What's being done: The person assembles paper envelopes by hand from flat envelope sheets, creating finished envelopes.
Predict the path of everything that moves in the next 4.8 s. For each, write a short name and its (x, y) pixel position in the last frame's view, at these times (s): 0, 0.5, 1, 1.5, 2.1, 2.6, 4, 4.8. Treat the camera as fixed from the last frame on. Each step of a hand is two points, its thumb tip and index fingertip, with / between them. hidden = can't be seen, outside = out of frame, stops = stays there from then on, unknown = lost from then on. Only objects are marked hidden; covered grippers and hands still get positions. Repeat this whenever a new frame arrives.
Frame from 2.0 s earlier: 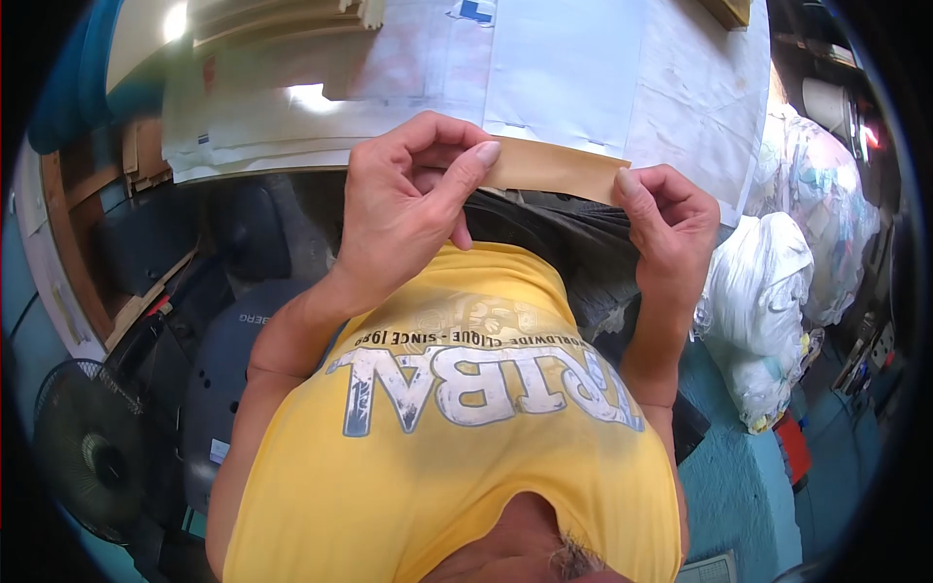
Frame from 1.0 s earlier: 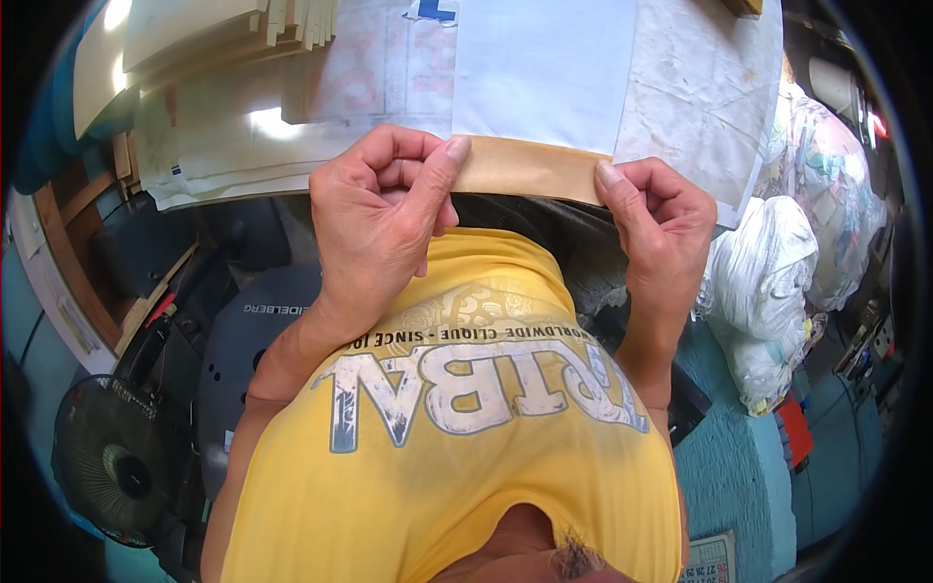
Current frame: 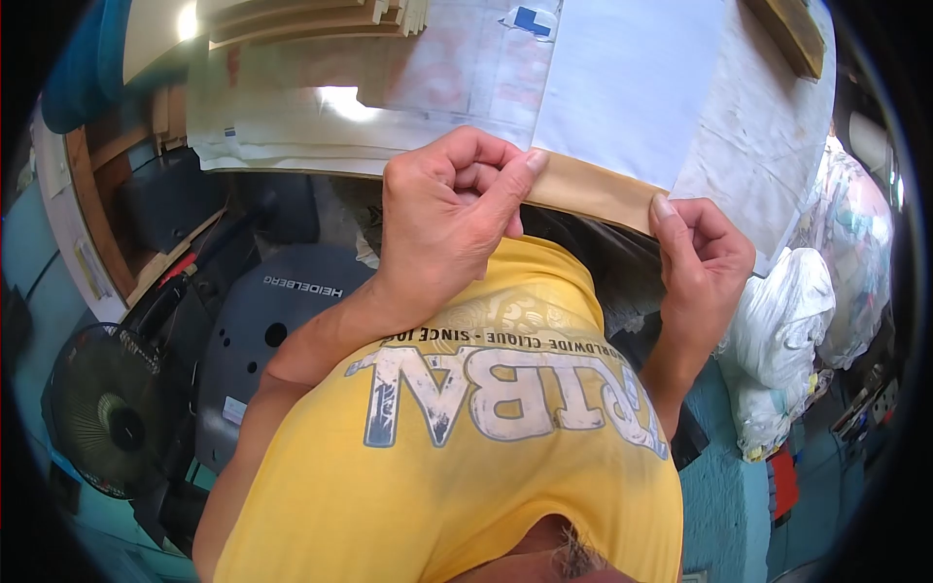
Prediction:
brown paper strip: (595, 192) (597, 189) (599, 192) (598, 200) (595, 217) (599, 223) hidden (586, 258)
white paper pad: (624, 87) (624, 87) (624, 87) (624, 87) (639, 108) (660, 151) hidden (615, 176)
left hand: (538, 157)/(527, 172) (540, 155)/(527, 175) (535, 154)/(524, 169) (539, 153)/(522, 168) (592, 154)/(552, 86) (632, 163)/(625, 77) unknown
right hand: (661, 199)/(654, 220) (661, 200)/(654, 220) (660, 198)/(654, 222) (659, 198)/(655, 224) (625, 173)/(689, 148) (705, 206)/(732, 200) unknown

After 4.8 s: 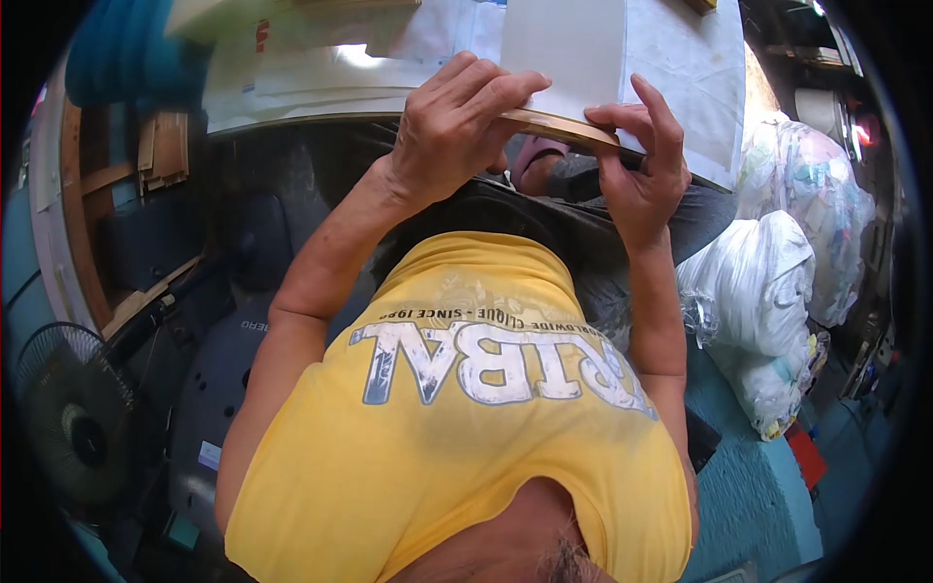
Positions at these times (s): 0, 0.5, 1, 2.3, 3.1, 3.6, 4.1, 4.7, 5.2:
brown paper strip: (560, 127) (556, 118) (559, 115) (561, 127) (560, 110) (559, 113) (573, 120) (559, 113) (547, 108)
left hand: (518, 112)/(545, 84) (522, 108)/(539, 51) (508, 100)/(537, 9) (506, 108)/(505, 93) (520, 91)/(506, 83) (513, 81)/(501, 71) (495, 143)/(539, 129) (514, 136)/(550, 109) (507, 93)/(515, 51)
right hand: (604, 131)/(632, 83) (594, 130)/(635, 66) (608, 131)/(652, 56) (616, 125)/(617, 121) (617, 113)/(620, 107) (616, 110)/(618, 101) (579, 175)/(585, 133) (577, 162)/(592, 106) (588, 160)/(588, 98)

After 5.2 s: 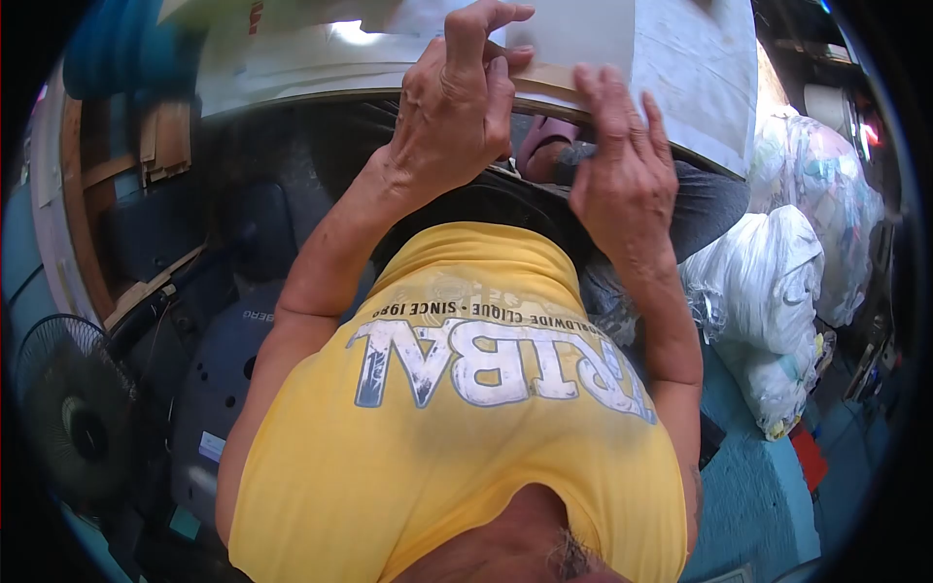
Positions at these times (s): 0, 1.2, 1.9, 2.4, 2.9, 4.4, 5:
white paper pad: (576, 32) (573, 4) outside outside hidden hidden hidden
left hand: (508, 66)/(515, 20) (551, 106)/(576, 88) (425, 57)/(432, 31) (512, 92)/(533, 30) unknown
right hand: (596, 139)/(595, 71) (590, 101)/(594, 64) (594, 122)/(603, 84) (620, 121)/(601, 91) unknown

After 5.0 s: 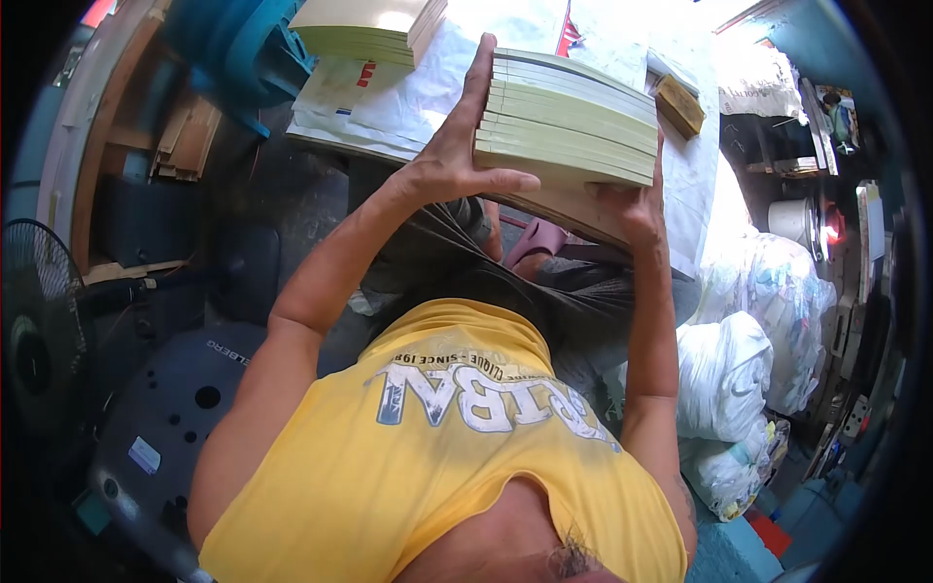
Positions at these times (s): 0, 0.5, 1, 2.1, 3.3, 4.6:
stack of white paper pads with brown edges: (566, 124) (616, 114) (605, 125) (565, 127) (567, 109) (561, 126)
left hand: (531, 186)/(487, 37) (535, 182)/(541, 67) (540, 180)/(542, 88) (511, 170)/(518, 59) (527, 141)/(555, 126) (658, 335)/(672, 334)
right hand: (586, 184)/(627, 107) (665, 180)/(682, 42) (643, 170)/(649, 46) (605, 188)/(607, 85) (618, 118)/(640, 69) (555, 580)/outside

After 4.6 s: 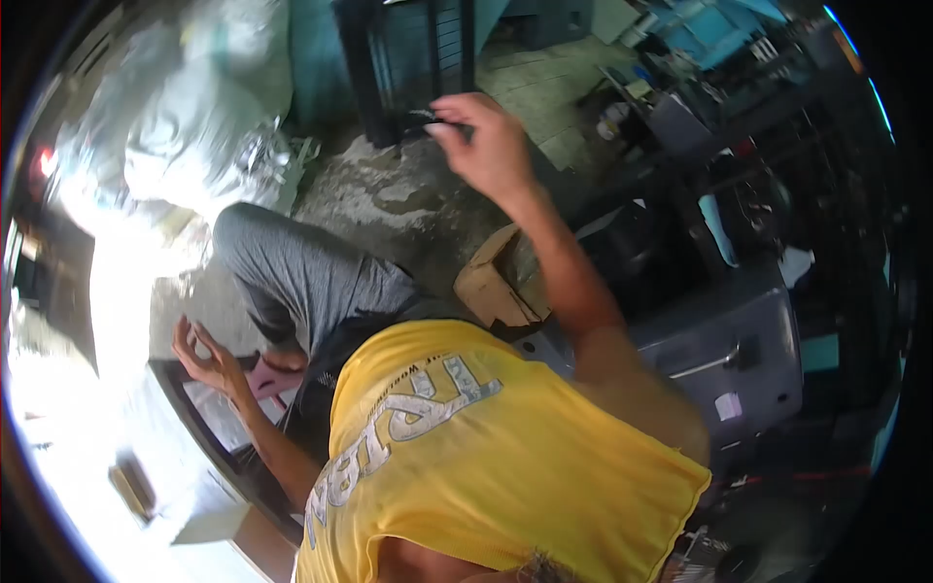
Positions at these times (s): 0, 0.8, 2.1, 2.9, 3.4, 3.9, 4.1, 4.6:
left hand: (198, 327)/(185, 320) (245, 307)/(240, 299) (222, 327)/(211, 319) unknown
right hand: (444, 126)/(449, 102) (673, 114)/(687, 121) (656, 56)/(664, 51) unknown

